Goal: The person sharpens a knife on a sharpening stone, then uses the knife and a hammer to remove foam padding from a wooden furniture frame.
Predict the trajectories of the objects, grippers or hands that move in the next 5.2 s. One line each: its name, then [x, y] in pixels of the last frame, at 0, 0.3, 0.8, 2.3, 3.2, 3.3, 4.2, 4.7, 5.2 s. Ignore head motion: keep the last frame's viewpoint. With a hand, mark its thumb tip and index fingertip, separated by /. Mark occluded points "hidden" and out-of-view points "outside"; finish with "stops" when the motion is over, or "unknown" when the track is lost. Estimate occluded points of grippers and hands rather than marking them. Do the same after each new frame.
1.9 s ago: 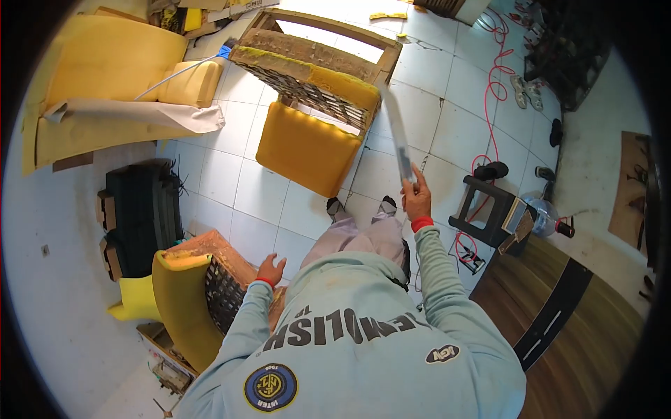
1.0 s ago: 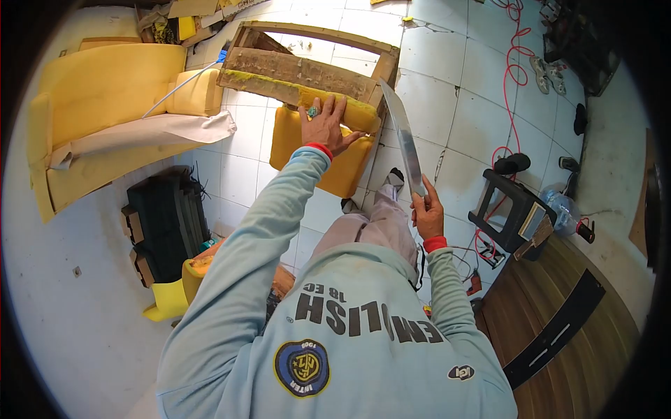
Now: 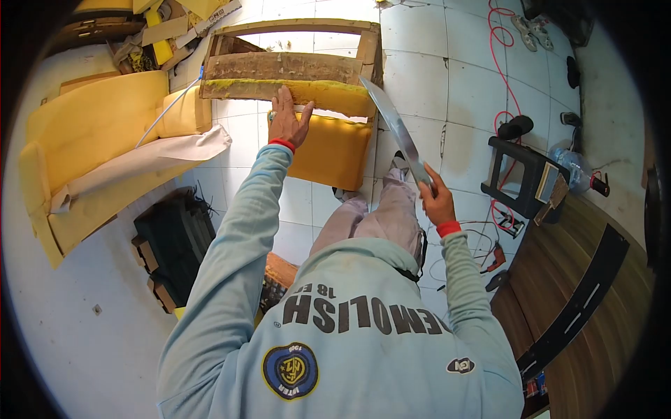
long steel knife: [399, 131] [381, 102] [376, 110] [356, 136] [327, 110] [330, 115] [325, 128] [351, 168] [432, 230]
strip of yellow foam: hidden hidden hidden [323, 94] [323, 94] [323, 94] [323, 94] [312, 94] [259, 132]
left hand: [312, 105]/[283, 88] [288, 145]/[263, 128] [268, 216]/[253, 210] [282, 205]/[271, 192] [394, 151]/[375, 105] [396, 148]/[376, 102] [376, 141]/[366, 99] [353, 105]/[360, 90] [241, 142]/[239, 141]
right hand: [420, 182]/[423, 161] [408, 157]/[410, 136] [403, 163]/[405, 143] [366, 173]/[373, 153] [351, 168]/[356, 153] [353, 169]/[358, 154] [344, 180]/[346, 165] [371, 203]/[371, 181] [438, 269]/[445, 251]

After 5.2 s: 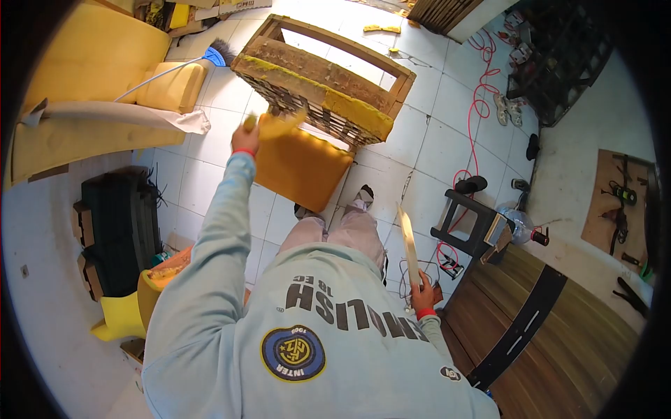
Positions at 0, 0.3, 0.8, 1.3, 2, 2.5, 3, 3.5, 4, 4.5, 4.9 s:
long steel knife: [410, 249] [410, 265] [424, 247] [455, 248] [473, 211] [472, 192] [467, 180] [467, 188] [476, 193] [468, 188] [468, 185]
strip of yellow foam: [275, 125] [287, 204] hidden hidden hidden hidden hidden hidden hidden hidden hidden
left hand: [261, 126]/[255, 126] [289, 179]/[286, 180] [374, 115]/[338, 87] [333, 98]/[323, 96] [336, 90]/[328, 89] [358, 113]/[353, 114] [332, 104]/[327, 108] [321, 83]/[299, 72] [265, 62]/[254, 61] [278, 69]/[274, 71] [266, 69]/[262, 74]
right hand: [412, 283]/[419, 268] [405, 293]/[414, 282] [417, 280]/[426, 269] [453, 274]/[460, 263] [478, 240]/[483, 227] [475, 223]/[480, 211] [475, 211]/[480, 197] [471, 222]/[476, 211] [481, 233]/[487, 220] [473, 227]/[480, 214] [475, 224]/[481, 211]

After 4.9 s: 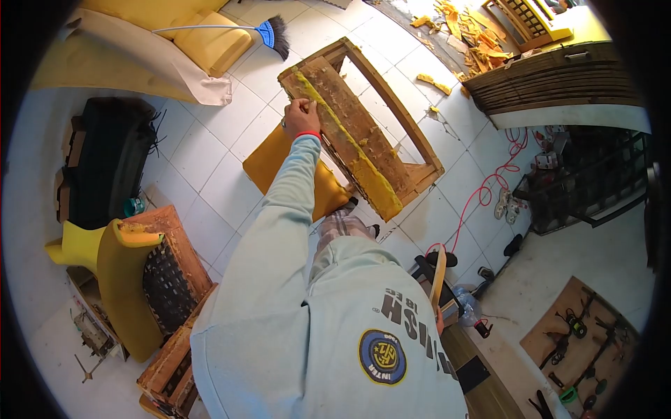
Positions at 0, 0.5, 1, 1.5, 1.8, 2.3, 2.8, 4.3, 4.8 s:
long steel knife: [438, 279] [433, 282] [432, 288] [433, 286] [432, 291] [430, 286] [450, 277] [442, 275] [469, 192]
wooden chair frame with yellow foam: [344, 141] [344, 141] [344, 141] [345, 143] [344, 144] [329, 129] [314, 130] [303, 99] [304, 69]
left hand: [313, 103]/[307, 106] [309, 103]/[302, 109] [364, 143]/[363, 137] [373, 175]/[353, 181] [371, 179]/[360, 182] [333, 142]/[349, 153] [279, 86]/[293, 110] [330, 174]/[308, 159] [270, 185]/[258, 191]
right hand: [428, 313]/[438, 304] [420, 316]/[429, 310] [421, 317]/[431, 308] [420, 313]/[429, 306] [419, 316]/[427, 310] [422, 311]/[429, 304] [437, 302]/[444, 297] [426, 306]/[431, 303] [467, 212]/[467, 210]

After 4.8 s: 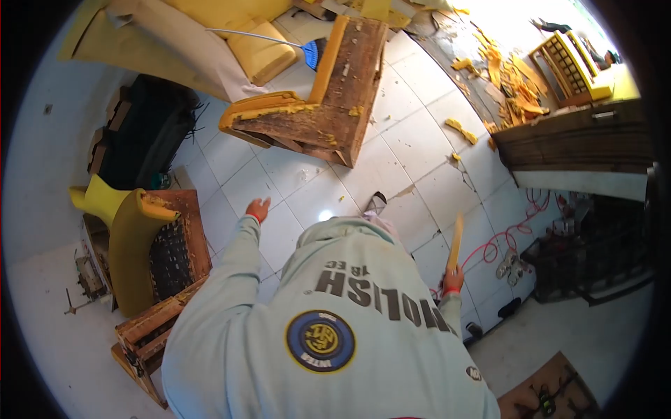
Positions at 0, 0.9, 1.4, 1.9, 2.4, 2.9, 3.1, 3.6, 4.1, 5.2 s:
long steel knife: [456, 246] [313, 116] [278, 233] [363, 241] [352, 234] [448, 323] [474, 316] [450, 316] [422, 332] [388, 327]
wooden chair frame with yellow foam: [323, 105] [323, 105] [327, 114] [331, 99] [302, 125] [300, 169] [304, 191] [315, 239] [314, 245] [303, 232]
left hand: [271, 198]/[262, 200] [344, 137]/[355, 146] [284, 219]/[297, 219] [374, 229]/[380, 222] [356, 222]/[363, 209] [443, 311]/[442, 297] [468, 309]/[465, 296] [447, 311]/[447, 299] [401, 331]/[407, 325] [375, 325]/[384, 322]
right hand: [448, 265]/[450, 263] [350, 137]/[351, 125] [379, 52]/[381, 55] [374, 36]/[371, 43] [332, 137]/[330, 135] [331, 242]/[330, 231] [361, 258]/[351, 248] [388, 200]/[386, 197] [289, 244]/[282, 237] [289, 241]/[282, 233]

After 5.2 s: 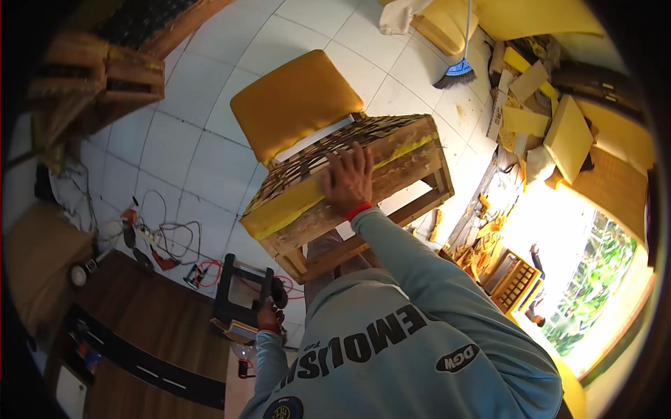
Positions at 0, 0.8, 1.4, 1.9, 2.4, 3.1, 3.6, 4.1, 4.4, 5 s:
long steel knife: [275, 309] [343, 310] [362, 298] [363, 292] [377, 286] [430, 152] [501, 168] [501, 176] [509, 175] [520, 151]
wooden chair frame with yellow foam: [335, 173] [410, 145] [387, 155] [379, 158] [364, 163] [350, 173] [324, 161] [330, 154] [348, 135] [371, 126]
left hand: [266, 297]/[273, 300] [328, 295]/[331, 298] [335, 287]/[339, 289] [343, 284]/[345, 286] [341, 268]/[345, 266] [394, 229]/[363, 208] [273, 264]/[285, 253] [283, 253]/[291, 245] [294, 234]/[308, 224] [440, 189]/[449, 197]
right hand: [328, 171]/[331, 154] [398, 172]/[402, 148] [443, 148]/[437, 152] [445, 150]/[434, 146] [445, 156]/[440, 152] [447, 201]/[445, 186] [483, 204]/[481, 204] [471, 247]/[469, 248] [472, 248]/[470, 247] [493, 194]/[489, 191]

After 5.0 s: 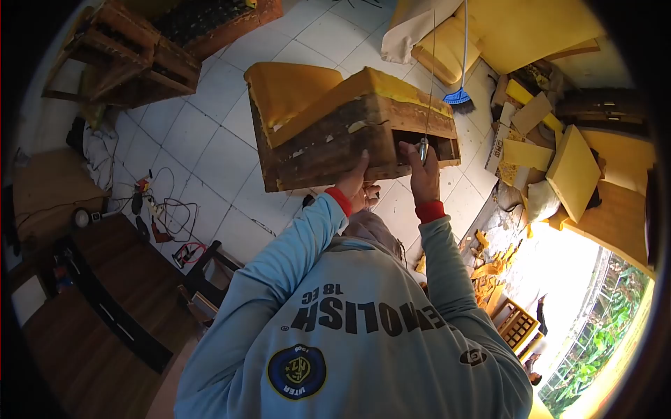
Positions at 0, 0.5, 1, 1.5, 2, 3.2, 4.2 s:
long steel knife: [430, 100] [511, 120] [504, 145] [418, 141] [357, 99] [362, 90] [362, 90]
wooden chair frame with yellow foam: [341, 126] [392, 129] [383, 145] [360, 168] stops
left hand: [364, 152]/[382, 168] [394, 175]/[390, 184] [339, 185]/[321, 180] [420, 160]/[414, 160] [370, 100]/[366, 108] [416, 153]/[409, 113] unknown
right hand: [412, 148]/[411, 150] [492, 147]/[496, 151] [488, 162]/[492, 170] [415, 172]/[419, 172] [429, 151]/[439, 143] [442, 151]/[447, 153] [465, 145]/[469, 150]

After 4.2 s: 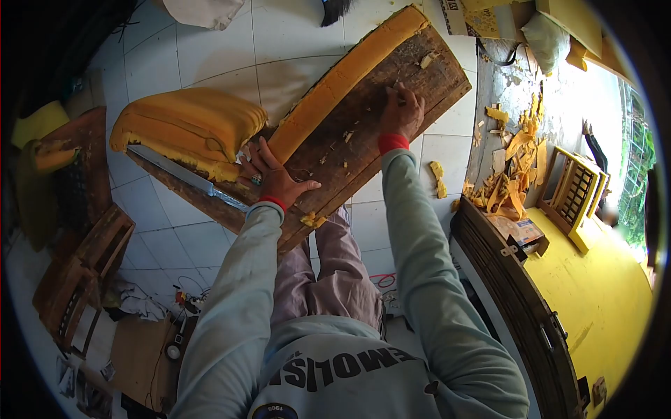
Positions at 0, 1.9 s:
right hand: [389, 88]/[401, 86] [478, 59]/[469, 66]

